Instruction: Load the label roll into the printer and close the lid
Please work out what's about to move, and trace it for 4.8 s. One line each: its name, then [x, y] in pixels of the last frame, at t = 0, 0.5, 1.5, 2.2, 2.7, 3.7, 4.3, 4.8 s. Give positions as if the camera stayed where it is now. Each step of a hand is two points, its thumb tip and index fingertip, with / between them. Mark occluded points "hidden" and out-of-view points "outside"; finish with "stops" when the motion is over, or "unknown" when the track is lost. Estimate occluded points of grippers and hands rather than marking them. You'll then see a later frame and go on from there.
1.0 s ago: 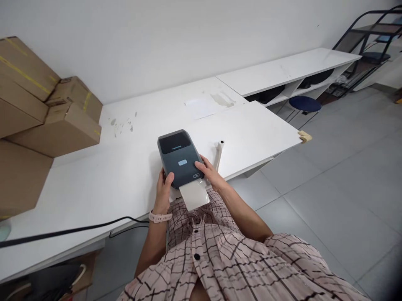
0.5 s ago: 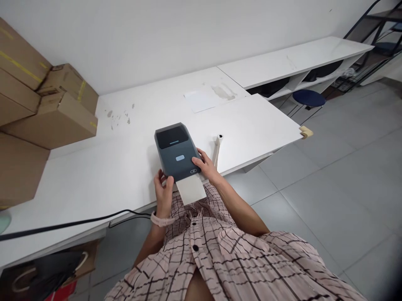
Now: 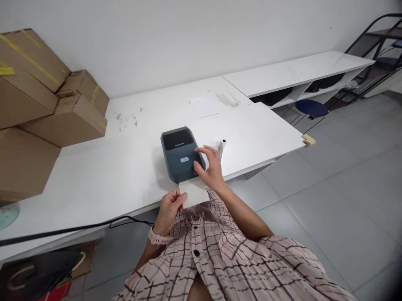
dark blue label printer: [182, 155] [182, 156] [177, 142] [176, 137] [178, 143] [178, 141] stops
large white label roll: [193, 192] [192, 194] [192, 194] [174, 152] [208, 137] [200, 144] stops
small white label roll: [223, 145] [223, 145] [223, 145] [223, 145] [223, 145] [206, 138] [179, 157] [181, 157]
left hand: [188, 191]/[180, 203] [168, 176]/[162, 165] [172, 156]/[163, 148] [170, 159]/[167, 151] [170, 159]/[167, 150] [171, 159]/[167, 150] [171, 159]/[167, 150] [173, 155]/[166, 149]
right hand: [194, 162]/[195, 149] [191, 166]/[193, 153] [171, 105]/[184, 79] [179, 160]/[166, 143] [212, 140]/[200, 122] [206, 134]/[196, 134] [181, 172]/[175, 162] [182, 183]/[177, 173]

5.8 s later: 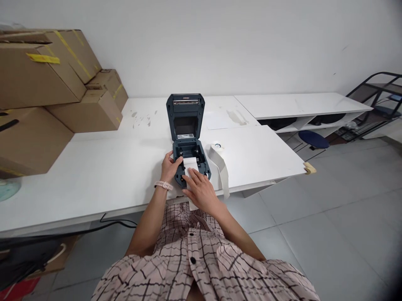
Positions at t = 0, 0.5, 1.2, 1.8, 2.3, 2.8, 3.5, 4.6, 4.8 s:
dark blue label printer: [188, 145] [188, 145] [188, 145] [188, 145] [188, 146] [190, 160] [191, 160] [192, 155] [190, 152]
small white label roll: [190, 161] [190, 162] [190, 161] [190, 161] [190, 162] [190, 162] [196, 193] [190, 161] [190, 161]
left hand: [182, 157]/[175, 152] [182, 158]/[175, 152] [182, 157]/[175, 152] [182, 157]/[174, 152] [191, 183]/[175, 166] [182, 169]/[173, 161] [190, 191]/[188, 198] [170, 170]/[169, 167] [179, 161]/[172, 155]
right hand: [183, 190]/[183, 177] [182, 191]/[182, 176] [182, 190]/[183, 174] [182, 191]/[182, 174] [206, 90]/[197, 90] [204, 164]/[207, 155] [204, 164]/[206, 155] [216, 150]/[212, 141] [216, 126]/[211, 119]

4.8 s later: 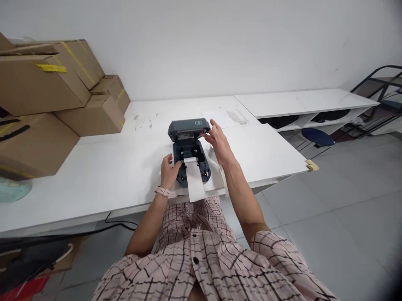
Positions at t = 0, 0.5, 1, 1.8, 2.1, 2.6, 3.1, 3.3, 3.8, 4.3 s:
large white label roll: [212, 153] [212, 153] [212, 153] [212, 153] [212, 153] [212, 153] [212, 153] [212, 153] [217, 148] [211, 137]
small white label roll: [190, 161] [190, 161] [191, 161] [192, 159] [192, 159] [249, 147] [238, 147] [235, 144] stops
right hand: [213, 125]/[209, 118] [191, 131]/[191, 121] [182, 159]/[182, 158] [193, 157]/[185, 159] [196, 160]/[183, 160] [247, 152]/[246, 145] [236, 152]/[234, 147] [235, 151]/[230, 143] [220, 154]/[214, 142] [209, 136]/[206, 131]

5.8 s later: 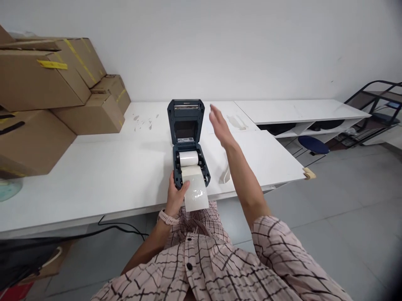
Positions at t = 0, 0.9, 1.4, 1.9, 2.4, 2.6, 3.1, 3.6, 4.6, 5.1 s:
dark blue label printer: [188, 148] [191, 163] [191, 163] [191, 164] [190, 163] [191, 165] [190, 152] [187, 148] [187, 152] [188, 151]
large white label roll: [189, 159] [189, 159] [189, 159] [197, 200] [196, 200] [196, 200] [196, 200] [186, 159] [213, 151] [213, 151]
small white label roll: [227, 174] [227, 174] [227, 174] [227, 174] [227, 174] [227, 174] [227, 174] [227, 174] [227, 174] [231, 148]
left hand: [188, 181]/[175, 170] [183, 171]/[179, 164] [182, 183]/[173, 176] [197, 196]/[195, 199] [173, 181]/[171, 174] [177, 180]/[172, 169] [175, 157]/[169, 148] [178, 166]/[176, 157] stops
right hand: [209, 114]/[206, 106] [203, 169]/[204, 160] [204, 169]/[206, 160] [202, 169]/[207, 156] [195, 168]/[204, 150] [208, 171]/[208, 161] [204, 139]/[210, 124] [185, 166]/[178, 154] [222, 150]/[220, 139] [230, 151]/[226, 145]

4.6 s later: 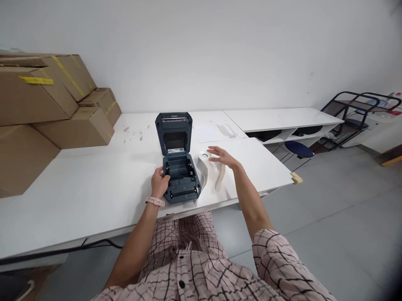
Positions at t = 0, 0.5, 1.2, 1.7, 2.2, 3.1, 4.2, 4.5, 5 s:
dark blue label printer: [178, 162] [179, 162] [178, 161] [179, 160] [179, 164] [181, 175] [180, 175] [180, 175] [181, 171]
small white label roll: [222, 166] [221, 157] [175, 173] [176, 173] [178, 174] [178, 174] [189, 205] stops
right hand: [212, 159]/[210, 148] [220, 160]/[216, 154] [182, 187]/[175, 181] [182, 193]/[176, 185] [189, 195]/[182, 185] [193, 179]/[198, 168] [187, 180]/[196, 162] [183, 178]/[194, 159] [205, 158]/[202, 148]

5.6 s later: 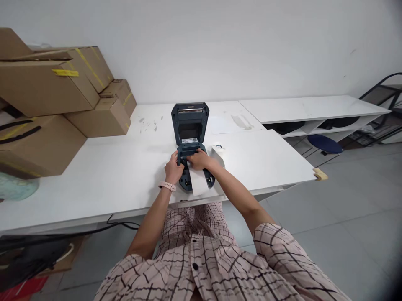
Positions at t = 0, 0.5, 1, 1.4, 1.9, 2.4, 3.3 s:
large white label roll: [217, 152] [217, 152] [217, 152] [217, 152] [217, 150] [205, 140] [191, 159]
small white label roll: [193, 164] [245, 160] [237, 154] [233, 159] stops
right hand: [192, 164]/[186, 164] [246, 163]/[237, 149] [238, 160]/[233, 147] [222, 152]/[219, 136] [217, 157]/[216, 145] [204, 141]/[203, 135] [193, 181]/[188, 173]

